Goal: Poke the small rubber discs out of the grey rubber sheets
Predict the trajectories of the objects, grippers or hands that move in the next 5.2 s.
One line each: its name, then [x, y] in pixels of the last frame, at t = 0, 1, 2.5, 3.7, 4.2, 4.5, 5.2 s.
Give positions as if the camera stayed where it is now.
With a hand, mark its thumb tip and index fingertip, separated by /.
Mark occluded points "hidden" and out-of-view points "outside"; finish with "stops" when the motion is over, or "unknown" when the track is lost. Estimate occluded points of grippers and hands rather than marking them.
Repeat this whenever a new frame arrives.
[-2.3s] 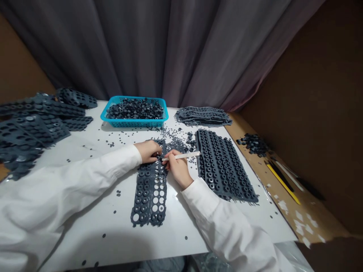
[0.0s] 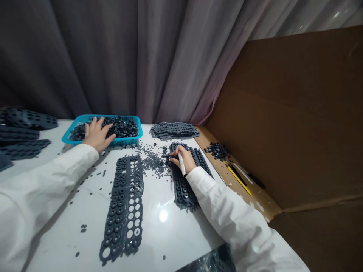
grey perforated rubber strip: [125, 202] [124, 199] [125, 200] [126, 199] [123, 203] [123, 203] [126, 192]
white-handled poking tool: [181, 162] [153, 189] [159, 172] outside outside outside [141, 270]
small dark rubber disc: hidden hidden hidden hidden [82, 204] [84, 219] hidden
left hand: [116, 134]/[113, 126] [124, 155]/[120, 153] [125, 161]/[123, 149] [116, 251]/[117, 255] [87, 206]/[90, 206] [87, 214]/[92, 211] [124, 156]/[122, 155]
right hand: [172, 159]/[178, 155] [140, 179]/[148, 176] [150, 162]/[146, 154] [132, 263]/[136, 269] [134, 260]/[138, 266] [133, 256]/[131, 255] [132, 228]/[132, 239]

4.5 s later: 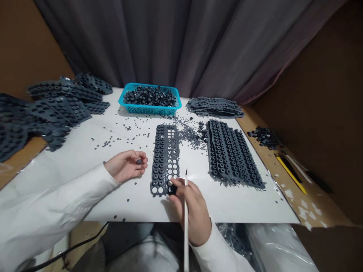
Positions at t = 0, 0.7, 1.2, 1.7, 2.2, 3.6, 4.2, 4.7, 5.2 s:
grey perforated rubber strip: [166, 159] [167, 152] [150, 152] [154, 160] [154, 160] [155, 149] stops
white-handled poking tool: [186, 223] [184, 209] [176, 113] [188, 146] [182, 216] [205, 192] [200, 198] stops
left hand: [141, 159]/[144, 158] [163, 124]/[161, 123] [144, 188]/[142, 197] [146, 173]/[149, 179] [166, 117]/[168, 99] [166, 172]/[166, 168] [168, 179]/[166, 181] stops
right hand: [175, 198]/[174, 197] [177, 179]/[175, 186] [163, 110]/[174, 104] [180, 134]/[187, 134] [168, 210]/[173, 209] [190, 178]/[179, 181] [182, 183]/[174, 186] stops

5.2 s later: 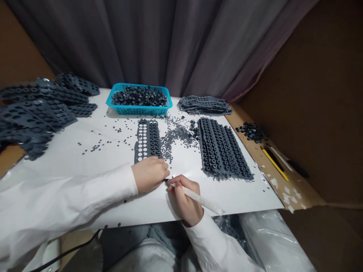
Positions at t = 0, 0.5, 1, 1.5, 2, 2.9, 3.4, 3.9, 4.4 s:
white-handled poking tool: [195, 196] [194, 199] [194, 199] [193, 199] [193, 198] [188, 202] [195, 201] [189, 198] [186, 202]
left hand: [162, 181]/[162, 179] [163, 178]/[162, 178] [163, 179]/[161, 179] [151, 144]/[149, 147] [149, 167]/[150, 167] [157, 170]/[155, 172] [153, 172]/[155, 170] [154, 173]/[158, 172] [158, 174]/[155, 176]
right hand: [177, 182]/[169, 186] [177, 183]/[168, 186] [177, 183]/[168, 187] [177, 185]/[169, 189] [173, 183]/[165, 185] [172, 187]/[163, 189] [174, 183]/[165, 186] [171, 180]/[162, 179] [170, 183]/[162, 184]

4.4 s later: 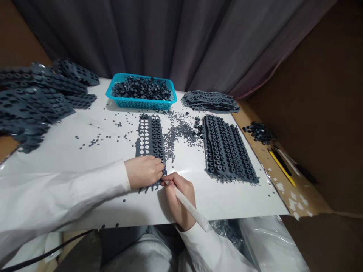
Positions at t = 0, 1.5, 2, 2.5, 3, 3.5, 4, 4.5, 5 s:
white-handled poking tool: [188, 205] [195, 207] [193, 204] [204, 198] [225, 134] [265, 120] [202, 169] [196, 171] [198, 170]
left hand: [159, 173]/[155, 175] [151, 153]/[148, 155] [158, 155]/[153, 161] [181, 158]/[178, 168] [138, 84]/[140, 81] [143, 100]/[140, 86] [158, 160]/[159, 157] [160, 173]/[161, 172] [163, 173]/[162, 172]
right hand: [172, 184]/[163, 184] [176, 181]/[167, 181] [177, 178]/[175, 172] [190, 164]/[202, 163] [226, 128]/[228, 123] [256, 110]/[250, 111] [177, 169]/[174, 169] [173, 173]/[178, 175] [174, 173]/[180, 173]

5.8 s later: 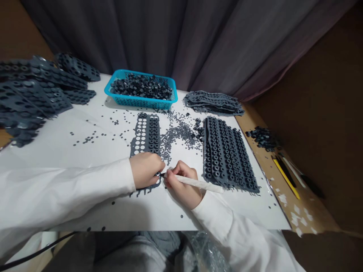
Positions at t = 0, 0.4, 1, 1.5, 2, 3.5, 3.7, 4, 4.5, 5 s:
white-handled poking tool: [193, 182] [193, 186] [197, 183] [194, 177] [194, 181] [197, 173] [194, 172] [193, 172] [196, 174] [162, 162]
left hand: [156, 175]/[156, 174] [161, 174]/[158, 177] [138, 142]/[138, 146] [158, 168]/[162, 167] [162, 164]/[160, 169] [146, 147]/[151, 147] [161, 155]/[156, 156] [159, 162]/[160, 163] [145, 133]/[145, 136] [159, 147]/[158, 153]
right hand: [169, 172]/[175, 179] [169, 173]/[175, 181] [171, 170]/[178, 177] [170, 166]/[176, 173] [171, 168]/[176, 175] [172, 161]/[178, 168] [172, 160]/[177, 167] [171, 162]/[176, 167] [171, 160]/[177, 168] [158, 154]/[165, 153]

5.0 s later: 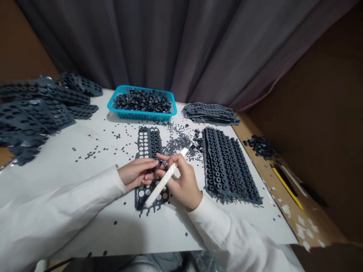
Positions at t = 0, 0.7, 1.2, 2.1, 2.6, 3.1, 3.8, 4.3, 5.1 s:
white-handled poking tool: [166, 178] [271, 147] [264, 140] [195, 171] [191, 179] [194, 168] [197, 169] [192, 169] [191, 161]
left hand: [161, 162]/[160, 167] [126, 93]/[130, 92] unknown
right hand: [162, 169]/[168, 168] [259, 138]/[270, 144] [260, 135]/[268, 138] [179, 166]/[175, 171] [179, 173]/[174, 179] [179, 163]/[174, 167] [181, 162]/[176, 166] [179, 163]/[174, 167] [178, 156]/[174, 161]

